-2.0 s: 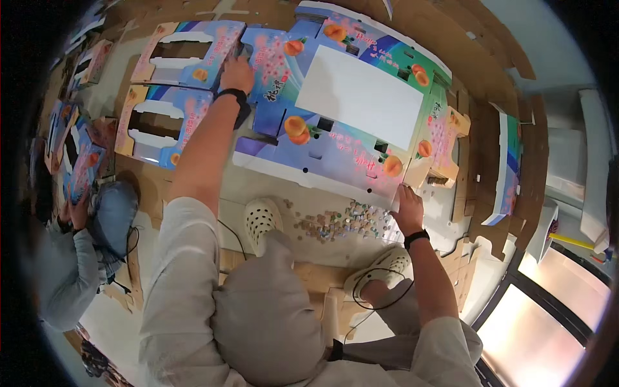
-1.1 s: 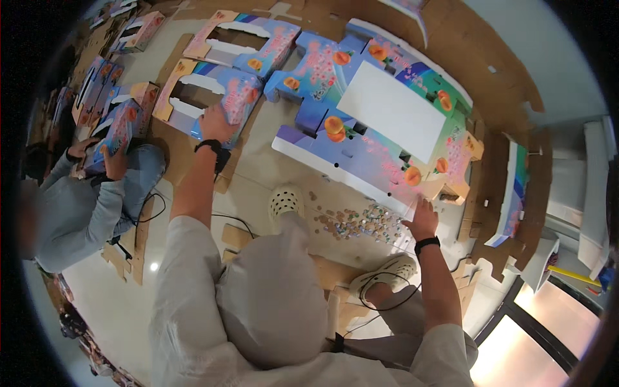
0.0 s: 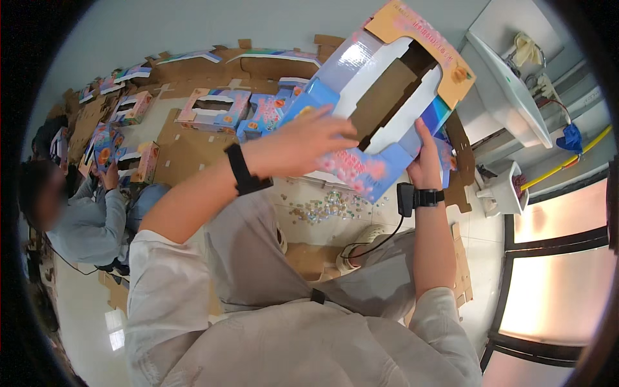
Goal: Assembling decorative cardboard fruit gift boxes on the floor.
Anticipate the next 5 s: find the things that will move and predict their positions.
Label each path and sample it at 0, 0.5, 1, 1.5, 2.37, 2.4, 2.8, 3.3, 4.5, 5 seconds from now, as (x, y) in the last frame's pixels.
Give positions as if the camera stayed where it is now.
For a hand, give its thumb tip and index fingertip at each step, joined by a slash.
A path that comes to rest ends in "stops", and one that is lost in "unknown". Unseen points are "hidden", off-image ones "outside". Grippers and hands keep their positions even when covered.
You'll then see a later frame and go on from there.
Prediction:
peach-print cardboard gift box: (382, 102) (392, 100) (388, 93) (376, 101) (360, 116) (361, 116) (350, 112) (400, 101) (401, 137) (386, 108)
left hand: (328, 149)/(349, 132) (334, 103)/(330, 86) (323, 107)/(321, 80) (334, 91)/(319, 68) (341, 121)/(317, 70) (337, 121)/(316, 69) (283, 91)/(279, 81) (291, 98)/(290, 91) (304, 122)/(290, 72) (294, 88)/(290, 83)
right hand: (418, 121)/(412, 116) (412, 121)/(419, 116) (393, 135)/(411, 117) (412, 125)/(400, 121) (371, 144)/(398, 122) (374, 147)/(395, 121) (431, 141)/(432, 133) (462, 136)/(465, 133) (478, 130)/(470, 114) (491, 127)/(486, 114)

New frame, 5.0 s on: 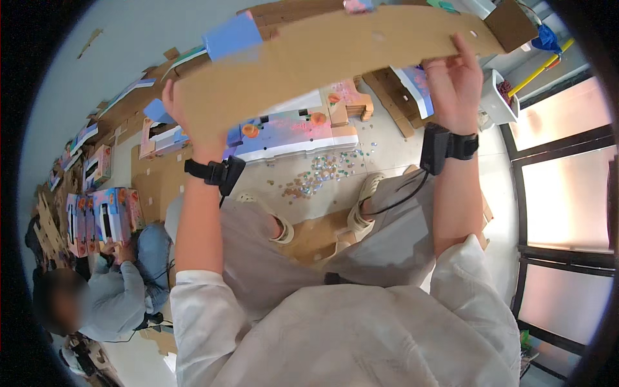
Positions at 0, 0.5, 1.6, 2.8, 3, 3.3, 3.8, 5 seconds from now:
peach-print cardboard gift box: (329, 58) (351, 38) (297, 66) (294, 104) (295, 104) (280, 131) (291, 140) (278, 87)
left hand: (220, 81)/(215, 77) (185, 74)/(163, 78) (193, 81)/(185, 87) (181, 101)/(190, 94) (187, 94)/(193, 98) (197, 123)/(197, 128) (226, 157)/(226, 158) (211, 121)/(209, 119)
right hand: (465, 42)/(453, 28) (398, 87)/(387, 90) (423, 68)/(404, 68) (377, 71)/(368, 76) (371, 80)/(364, 80) (354, 112)/(350, 115) (352, 143)/(351, 147) (347, 93)/(346, 101)

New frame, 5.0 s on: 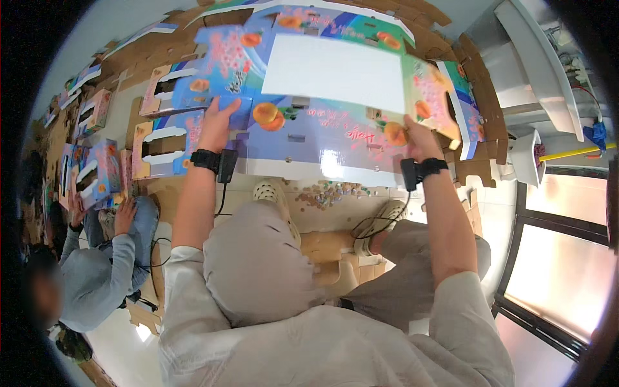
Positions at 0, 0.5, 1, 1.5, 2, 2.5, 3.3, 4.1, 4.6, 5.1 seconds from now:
peach-print cardboard gift box: (331, 82) (321, 101) (329, 88) (316, 94) (319, 87) (316, 89) (315, 85) (323, 87) (328, 82) (328, 88)
left hand: (237, 101)/(233, 95) (243, 116)/(241, 112) (257, 103)/(252, 94) (246, 115)/(240, 116) (254, 120)/(243, 118) (242, 126)/(230, 125) (255, 158)/(254, 130) (256, 159)/(262, 132) (250, 159)/(258, 131) (256, 160)/(261, 132)
right hand: (404, 115)/(398, 121) (378, 129)/(374, 134) (389, 126)/(383, 134) (372, 123)/(368, 135) (373, 114)/(370, 122) (382, 118)/(372, 124) (359, 157)/(371, 143) (370, 142)/(375, 139) (382, 123)/(375, 130) (362, 170)/(372, 144)

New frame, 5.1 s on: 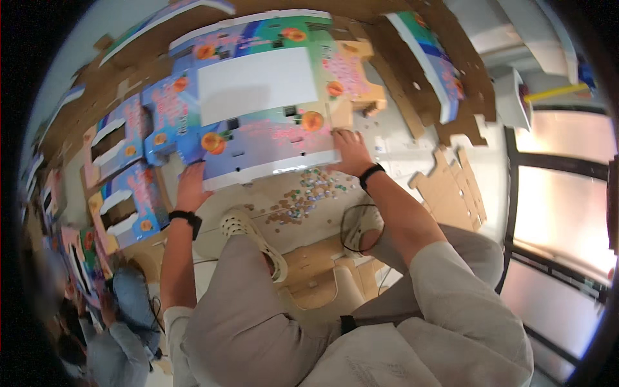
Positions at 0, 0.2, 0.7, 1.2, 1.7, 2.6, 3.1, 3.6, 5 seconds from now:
peach-print cardboard gift box: (257, 89) (231, 93) (241, 257) stops
peach-print cardboard gift box: (128, 206) (128, 206) (128, 206) (125, 208) hidden (505, 74) (425, 216) (382, 209) (267, 93)
left hand: (211, 193)/(205, 162) (214, 190)/(207, 162) (172, 199)/(150, 194) (146, 210)/(129, 205) (181, 360)/(123, 364) (260, 190)/(233, 67) unknown
right hand: (330, 167)/(334, 134) (340, 162)/(335, 132) (340, 135)/(336, 116) (383, 233)/(373, 211) (497, 160)/(404, 78) (526, 192)/(533, 122) (470, 217)/(483, 122) (450, 223)/(459, 131) (507, 134)/(485, 113)

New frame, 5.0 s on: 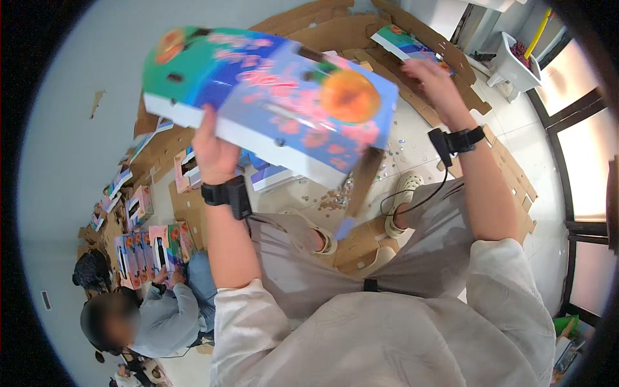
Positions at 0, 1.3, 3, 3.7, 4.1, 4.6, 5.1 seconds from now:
peach-print cardboard gift box: (271, 97) (299, 132) (278, 111) (277, 103) (320, 73) (343, 66) (330, 106)
left hand: (204, 110)/(224, 94) (252, 147)/(255, 144) (187, 125)/(204, 107) (165, 136)/(183, 116) (297, 139)/(298, 126) (270, 109)/(296, 82) (318, 113)/(322, 105)
right hand: (412, 65)/(405, 65) (345, 186)/(342, 175) (387, 101)/(376, 106) (390, 82)/(376, 82) (376, 65)/(354, 66) (368, 55)/(355, 55) (336, 75)/(322, 92)

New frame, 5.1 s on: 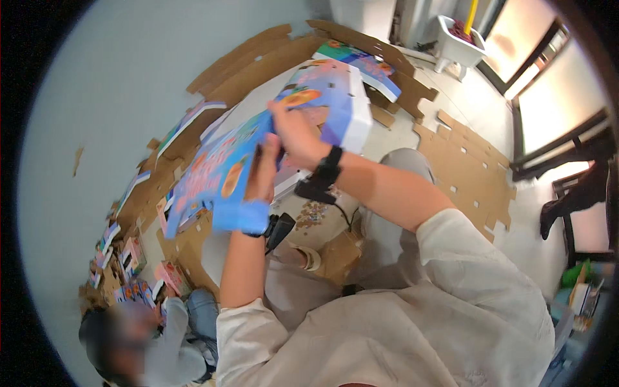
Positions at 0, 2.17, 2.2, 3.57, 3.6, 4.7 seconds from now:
peach-print cardboard gift box: (271, 131) (240, 151) (245, 153) (254, 166) (252, 164) (256, 157)
left hand: (259, 139)/(265, 131) (190, 195)/(194, 191) (200, 198)/(204, 195) (218, 209)/(223, 208) (215, 206)/(220, 205) (224, 199)/(221, 200)
right hand: (270, 103)/(264, 121) (307, 113)/(287, 129) (310, 122)/(293, 137) (330, 154)/(334, 160) (330, 152)/(332, 157) (335, 147)/(334, 150)

